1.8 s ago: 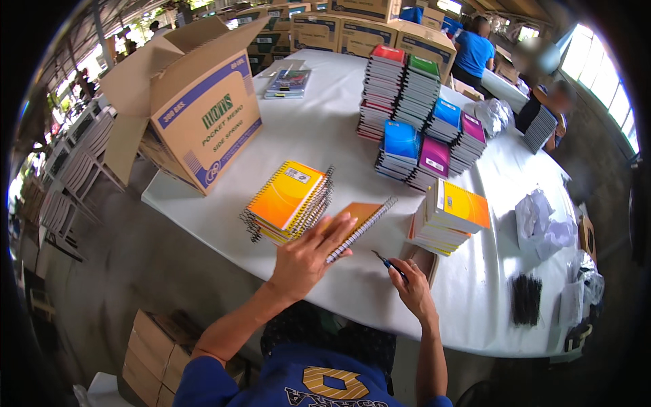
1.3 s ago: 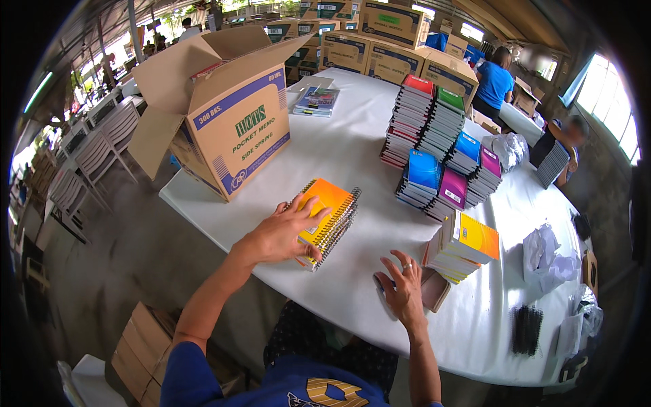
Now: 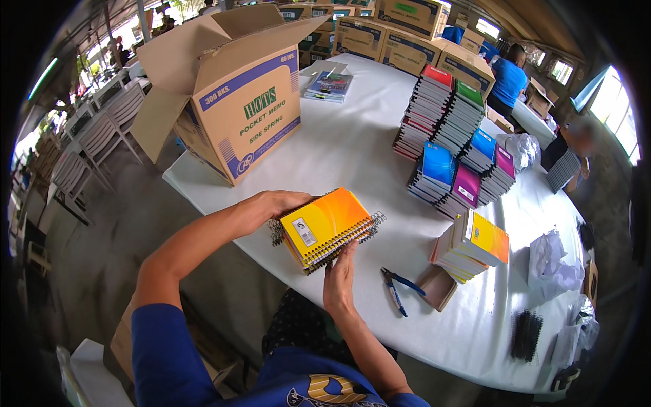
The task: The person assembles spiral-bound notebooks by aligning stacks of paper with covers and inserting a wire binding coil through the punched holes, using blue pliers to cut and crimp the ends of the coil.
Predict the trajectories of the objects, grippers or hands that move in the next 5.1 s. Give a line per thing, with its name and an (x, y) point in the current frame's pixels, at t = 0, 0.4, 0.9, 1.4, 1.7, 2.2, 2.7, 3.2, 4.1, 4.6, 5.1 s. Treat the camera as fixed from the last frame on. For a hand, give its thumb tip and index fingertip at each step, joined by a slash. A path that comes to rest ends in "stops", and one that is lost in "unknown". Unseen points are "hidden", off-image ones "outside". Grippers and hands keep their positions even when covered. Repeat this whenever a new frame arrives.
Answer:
blue-handled pliers: (398, 287) (398, 287) (398, 287) (398, 287) (398, 287) (398, 287) (398, 287) (398, 287) (398, 287) (378, 284) (370, 312)
stack of yellow-orange spiral notebooks: (325, 230) (319, 230) (335, 223) (332, 222) (337, 223) (325, 228) (322, 232) (318, 226) (315, 225) (314, 230) (315, 235)
left hand: (327, 199)/(331, 217) (236, 188)/(248, 205) (322, 196)/(340, 214) (298, 219)/(316, 233) (293, 221)/(315, 230) (297, 214)/(312, 221) (277, 195)/(277, 194) (341, 178)/(326, 209) (349, 178)/(325, 203) (360, 222)/(361, 195) (339, 245)/(347, 225)
right hand: (357, 247)/(344, 234) (423, 198)/(423, 181) (354, 172)/(358, 196) (365, 170)/(357, 198) (368, 195)/(356, 205) (363, 205)/(338, 221) (376, 252)/(371, 252) (310, 263)/(319, 258) (331, 268)/(331, 262) (372, 299)/(383, 284) (356, 331)/(374, 298)

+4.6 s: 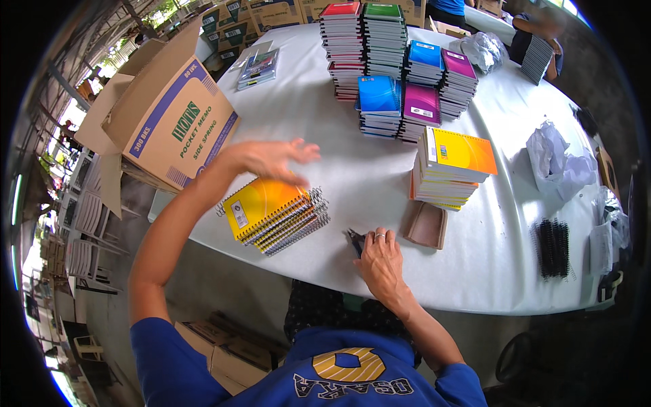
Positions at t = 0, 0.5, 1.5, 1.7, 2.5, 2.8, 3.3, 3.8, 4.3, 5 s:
blue-handled pliers: (358, 242) (358, 274) (366, 264) (366, 256) (301, 221) (302, 231) (305, 235) (308, 242) (312, 233) (315, 242)
left hand: (308, 187)/(311, 158) (301, 217)/(309, 193) (303, 201)/(301, 185) (314, 191)/(331, 165) (308, 190)/(342, 170) (306, 192)/(339, 171) (308, 196)/(345, 173) (308, 203)/(348, 178) (309, 202)/(349, 182) (313, 204)/(348, 192)
right hand: (364, 257)/(370, 238) (359, 295)/(363, 256) (369, 288)/(365, 263) (363, 269)/(367, 250) (321, 200)/(289, 235) (319, 207)/(286, 242) (323, 211)/(288, 245) (326, 218)/(292, 251) (327, 212)/(299, 246) (330, 221)/(298, 252)

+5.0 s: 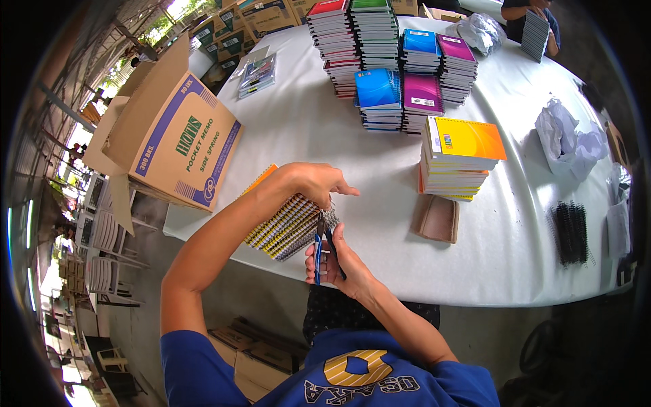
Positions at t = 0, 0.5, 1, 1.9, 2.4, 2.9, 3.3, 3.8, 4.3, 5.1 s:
left hand: (322, 206)/(357, 191) (327, 212)/(358, 197) (324, 213)/(353, 198) (325, 217)/(350, 207) (325, 216)/(334, 211) (327, 213)/(332, 210) (327, 220)/(332, 215) (330, 221)/(336, 215) (331, 222)/(338, 215) (334, 226)/(337, 219)
right hand: (341, 222)/(310, 255) (343, 219)/(318, 254) (341, 223)/(313, 256) (343, 229)/(315, 260) (345, 230)/(321, 264) (344, 230)/(315, 262) (345, 230)/(317, 262) (344, 227)/(324, 260) stops

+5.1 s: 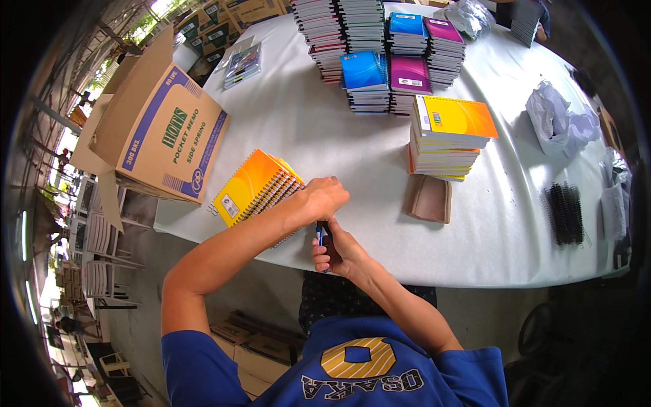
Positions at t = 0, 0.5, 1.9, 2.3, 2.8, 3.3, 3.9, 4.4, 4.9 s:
blue-handled pliers: (323, 235) (333, 249) (386, 221) (386, 221) (386, 221) (386, 221) (364, 230) (314, 232) (309, 225)
stack of yellow-orange spiral notebooks: (261, 196) (264, 198) (264, 198) (262, 206) (259, 210) (265, 189) (259, 195) (259, 195) (291, 180)
bunch of black wire coil offcuts: hidden hidden (490, 185) (561, 103) (549, 122) hidden hidden hidden hidden
left hand: (323, 211)/(327, 204) (325, 219)/(332, 211) (251, 265)/(226, 254) (279, 258)/(250, 247) (269, 251)/(249, 246) (270, 230)/(255, 215) (280, 225)/(231, 206) (255, 195)/(217, 175) (275, 153)/(281, 141)
right hand: (332, 215)/(316, 244) (335, 223)/(329, 254) (475, 160)/(472, 181) (556, 87)/(554, 101) (546, 84)/(552, 90) (415, 235)/(426, 208) (380, 245)/(373, 221) (341, 228)/(314, 216) (334, 218)/(315, 218)

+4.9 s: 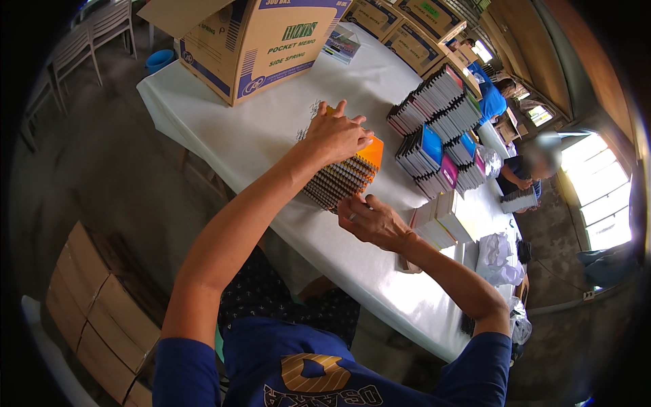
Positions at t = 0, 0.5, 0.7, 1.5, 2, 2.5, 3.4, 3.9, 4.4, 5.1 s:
blue-handled pliers: (343, 212) (345, 211) (345, 208) (349, 212) (348, 207) (348, 209) (359, 205) (357, 205) (361, 200) (367, 198)
right hand: (357, 220)/(347, 210) (363, 220)/(357, 208) (365, 219)/(353, 208) (368, 216)/(361, 204) (369, 213)/(354, 200) (367, 213)/(364, 203) (380, 207)/(369, 195) (375, 219)/(378, 210) (380, 210)/(378, 201) (389, 210)/(380, 192)

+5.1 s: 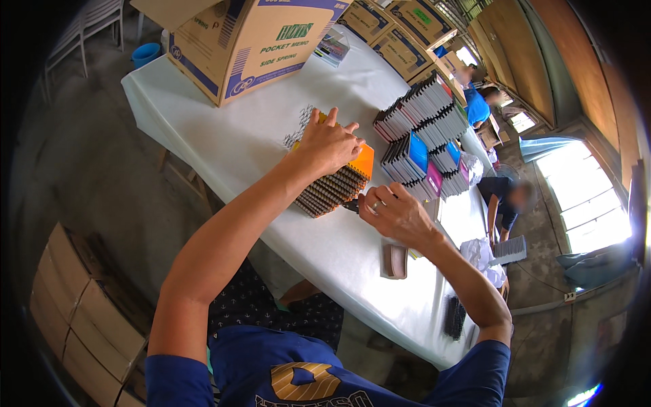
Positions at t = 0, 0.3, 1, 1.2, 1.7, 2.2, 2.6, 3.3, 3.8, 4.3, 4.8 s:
blue-handled pliers: (355, 206) (365, 204) (358, 207) (368, 199) (365, 200) (367, 197) (377, 190) (368, 193) (376, 186) (385, 184) (377, 190)
right hand: (376, 218)/(367, 200) (387, 205)/(375, 191) (378, 221)/(379, 209) (393, 197)/(381, 186) (385, 208)/(384, 194) (383, 217)/(381, 201) (401, 187)/(388, 179) (398, 209)/(393, 195) (400, 183)/(390, 175) (408, 185)/(398, 167) (405, 191)/(393, 181)

